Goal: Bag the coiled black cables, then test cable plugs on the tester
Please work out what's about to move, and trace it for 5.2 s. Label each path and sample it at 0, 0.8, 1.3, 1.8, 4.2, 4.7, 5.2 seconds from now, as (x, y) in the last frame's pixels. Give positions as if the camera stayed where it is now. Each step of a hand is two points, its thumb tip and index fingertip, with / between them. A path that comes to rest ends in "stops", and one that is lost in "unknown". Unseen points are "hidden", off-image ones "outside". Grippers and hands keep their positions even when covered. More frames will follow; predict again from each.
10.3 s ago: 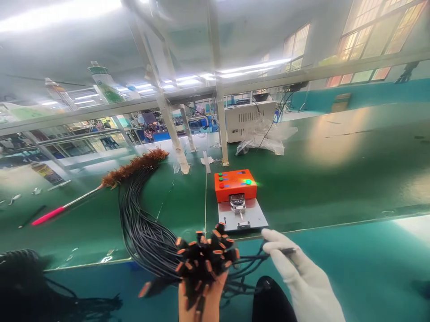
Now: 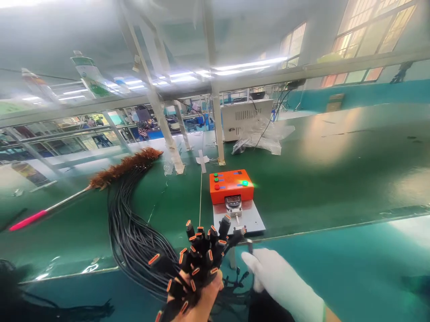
bundle of black cables with orange-tipped plugs: (193, 264) (188, 270) hidden hidden hidden (196, 271) (189, 275)
right hand: (245, 248)/(253, 266) (243, 239)/(238, 249) (242, 233)/(236, 242) (251, 249)/(245, 244) (239, 235)/(237, 245) (243, 257)/(238, 253) (250, 265)/(251, 264)

